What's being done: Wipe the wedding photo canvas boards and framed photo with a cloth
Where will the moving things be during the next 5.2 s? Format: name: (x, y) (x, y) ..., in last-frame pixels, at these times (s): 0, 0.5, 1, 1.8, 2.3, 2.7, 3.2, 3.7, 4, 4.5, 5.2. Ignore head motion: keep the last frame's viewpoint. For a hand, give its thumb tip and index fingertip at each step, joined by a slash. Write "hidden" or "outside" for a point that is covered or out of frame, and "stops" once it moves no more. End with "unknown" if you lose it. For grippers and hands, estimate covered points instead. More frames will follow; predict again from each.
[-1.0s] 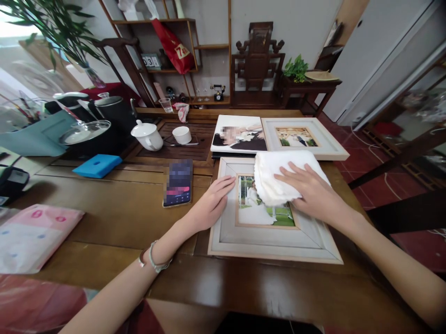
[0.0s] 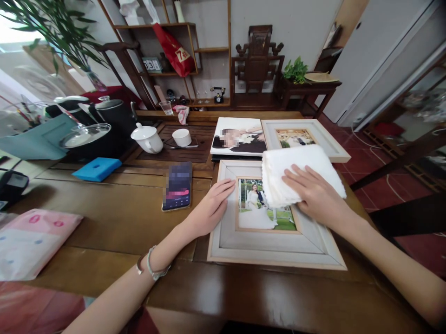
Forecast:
white folded cloth: (300, 174) (303, 245) (286, 181) (281, 176) (259, 254) (286, 179) (259, 167) (287, 215) (286, 170) (273, 232) (279, 217)
right hand: (301, 193)/(281, 178) (324, 274)/(276, 237) (286, 203)/(262, 182) (277, 195)/(259, 175) (244, 272)/(229, 248) (288, 196)/(264, 179) (272, 185)/(244, 182) (303, 236)/(265, 216) (281, 189)/(266, 173) (295, 251)/(253, 245) (295, 235)/(265, 230)

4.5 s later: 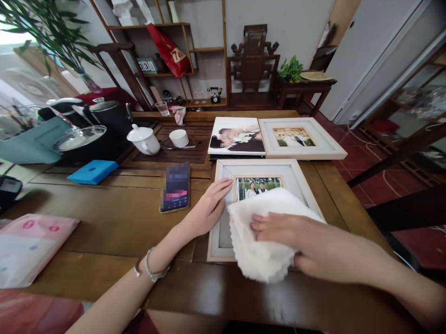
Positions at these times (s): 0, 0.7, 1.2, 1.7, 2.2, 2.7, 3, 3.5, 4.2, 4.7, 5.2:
white folded cloth: (272, 230) (277, 215) (273, 186) (318, 227) (297, 164) (310, 238) (289, 169) (297, 268) (283, 179) (280, 197) (256, 258)
right hand: (294, 248)/(252, 243) (294, 233)/(264, 228) (277, 205)/(255, 193) (320, 250)/(283, 235) (295, 178)/(281, 171) (325, 257)/(291, 246) (289, 178)/(275, 169) (307, 300)/(265, 280) (281, 193)/(265, 191) (272, 212)/(258, 199) (234, 286)/(223, 260)

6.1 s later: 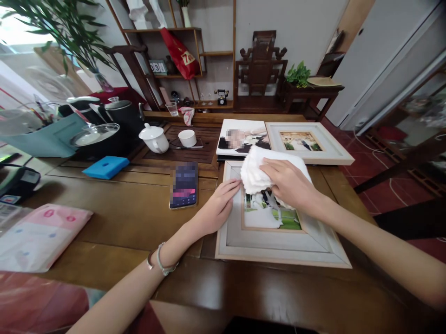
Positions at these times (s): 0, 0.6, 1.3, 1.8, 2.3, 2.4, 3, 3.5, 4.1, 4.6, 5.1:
white folded cloth: (273, 172) (284, 172) (303, 243) (293, 170) (314, 268) (298, 227) (322, 219) (294, 169) (259, 242) (256, 159) (267, 168)
left hand: (233, 198)/(247, 186) (233, 198)/(247, 186) (233, 199)/(247, 185) (233, 198)/(247, 185) (233, 199)/(248, 185) (233, 198)/(248, 185) (233, 198)/(247, 185) (233, 199)/(248, 186) (234, 199)/(248, 187) (232, 200)/(245, 187) (229, 191)/(231, 187)
right hand: (276, 179)/(261, 175) (289, 185)/(268, 184) (309, 275)/(270, 250) (297, 185)/(283, 165) (356, 290)/(297, 264) (334, 241)/(290, 223) (328, 246)/(297, 229) (295, 185)/(282, 169) (241, 253)/(236, 245) (262, 169)/(251, 163) (272, 185)/(257, 172)

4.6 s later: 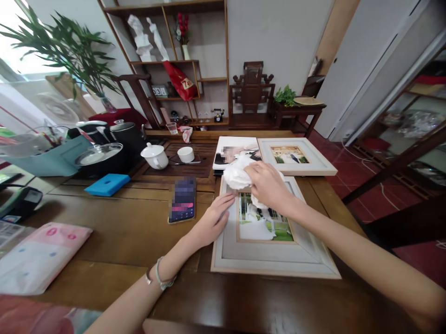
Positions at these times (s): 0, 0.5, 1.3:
white folded cloth: (247, 173) (259, 182) (344, 241)
left hand: (228, 213)/(239, 200) (224, 205)/(226, 201) (231, 204)/(227, 199)
right hand: (253, 183)/(243, 178) (263, 197)/(249, 185) (368, 257)/(342, 229)

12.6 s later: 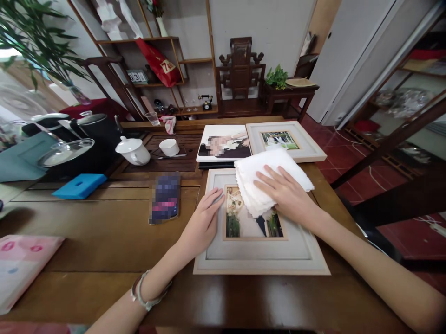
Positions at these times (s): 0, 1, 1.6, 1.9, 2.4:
white folded cloth: (270, 181) (276, 204) (255, 228) (246, 267) (259, 178)
right hand: (282, 196)/(256, 185) (265, 229)/(251, 212) (233, 254)/(227, 230) (224, 291)/(212, 266) (263, 194)/(241, 180)

